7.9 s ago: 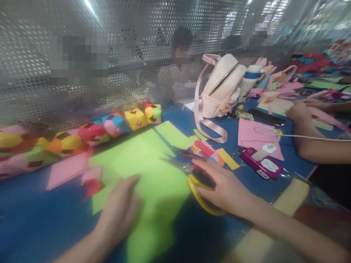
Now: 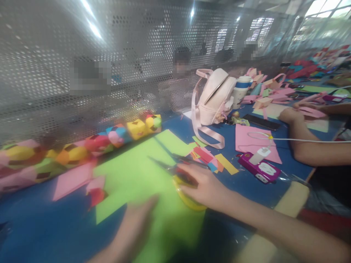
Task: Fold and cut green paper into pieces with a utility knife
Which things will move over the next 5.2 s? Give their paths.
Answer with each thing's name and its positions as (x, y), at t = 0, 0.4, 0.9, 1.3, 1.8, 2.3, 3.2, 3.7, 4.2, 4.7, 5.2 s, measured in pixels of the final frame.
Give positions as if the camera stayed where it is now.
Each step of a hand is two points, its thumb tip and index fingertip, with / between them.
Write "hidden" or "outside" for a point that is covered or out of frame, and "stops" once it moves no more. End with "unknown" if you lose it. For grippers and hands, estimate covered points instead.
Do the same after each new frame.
red and yellow scissors: (180, 178) (190, 163) (207, 154) (213, 157) stops
wide green paper sheet: (167, 219) (170, 216) (165, 215) (177, 219) (174, 222) (174, 228) hidden hidden hidden hidden hidden
long green paper rectangle: hidden hidden hidden hidden hidden hidden (152, 225) (152, 225) (152, 231) (151, 237) (151, 234)
left hand: (157, 196)/(156, 206) (158, 194)/(152, 212) (155, 190)/(144, 211) unknown
right hand: (180, 183)/(175, 168) (191, 165)/(187, 153) (208, 154)/(206, 152) (165, 179)/(171, 180) (167, 193)/(179, 191) (169, 196)/(179, 196) (170, 182)/(171, 181) (177, 175)/(185, 172) (170, 190)/(172, 188) (164, 208)/(161, 200) (156, 169)/(156, 172)

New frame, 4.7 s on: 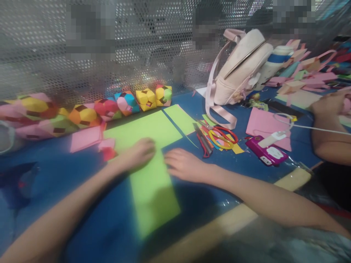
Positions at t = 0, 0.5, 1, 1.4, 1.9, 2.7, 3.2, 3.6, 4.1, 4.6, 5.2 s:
long green paper rectangle: (152, 190) (153, 187) (147, 193) (148, 193) (151, 189) (149, 192) (146, 193) (147, 196) (147, 193) (148, 194) (149, 192)
green paper piece: (180, 119) (180, 119) (180, 119) (180, 119) (181, 119) (181, 137) (175, 146) (176, 144) (174, 138) (172, 138) (169, 140)
left hand: (155, 152)/(153, 157) (151, 149)/(155, 142) (146, 150)/(150, 146) (139, 165)/(147, 158) (141, 153)/(138, 158) (143, 159)/(144, 145) (143, 159)/(144, 143) (140, 162)/(143, 154) (141, 161)/(139, 161) (140, 163)/(143, 161) (141, 160)/(137, 166)
right hand: (165, 170)/(164, 165) (162, 137)/(161, 139) (150, 136)/(150, 140) (153, 146)/(153, 151) (189, 137)/(183, 138) (194, 132)/(190, 126) (190, 137)/(184, 131) (191, 135)/(186, 129) (189, 132)/(186, 126) (187, 134)/(185, 129) (187, 137)/(184, 129)

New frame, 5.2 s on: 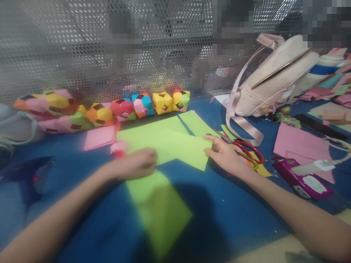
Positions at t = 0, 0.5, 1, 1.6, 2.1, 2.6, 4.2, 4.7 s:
long green paper rectangle: (159, 205) (162, 183) hidden hidden hidden hidden (163, 136) (163, 136)
green paper piece: (183, 148) (189, 142) (186, 135) (173, 147) (173, 168) (193, 183) (189, 178) (188, 176)
left hand: (154, 168)/(149, 174) (150, 156)/(152, 157) unknown
right hand: (206, 149)/(202, 139) (210, 142)/(209, 133) (208, 144)/(204, 138) (198, 175)/(187, 148) (198, 155)/(193, 153) (195, 152)/(195, 155) (196, 187)/(203, 192) (196, 183)/(196, 185)

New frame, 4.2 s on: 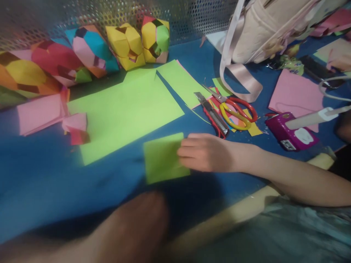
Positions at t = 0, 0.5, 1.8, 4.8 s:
green paper piece: (166, 157) (164, 155) (158, 156) (159, 159)
left hand: (141, 244)/(167, 227) (177, 208)/(173, 193) (139, 140)/(143, 146) (138, 152)/(144, 144)
right hand: (180, 160)/(187, 163) (179, 156)/(180, 157) (174, 158)/(177, 160) (186, 165)/(184, 171)

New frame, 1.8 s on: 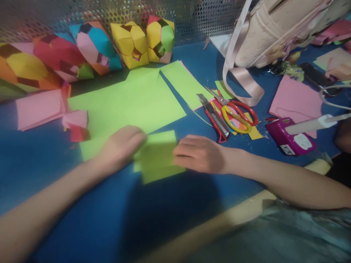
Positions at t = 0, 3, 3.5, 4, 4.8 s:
left hand: (141, 139)/(144, 146) (139, 151)/(144, 143) (152, 182)/(149, 197) (143, 197)/(160, 192) (180, 217)/(173, 201)
right hand: (175, 159)/(177, 161) (186, 166)/(184, 172) (185, 168)/(187, 173) stops

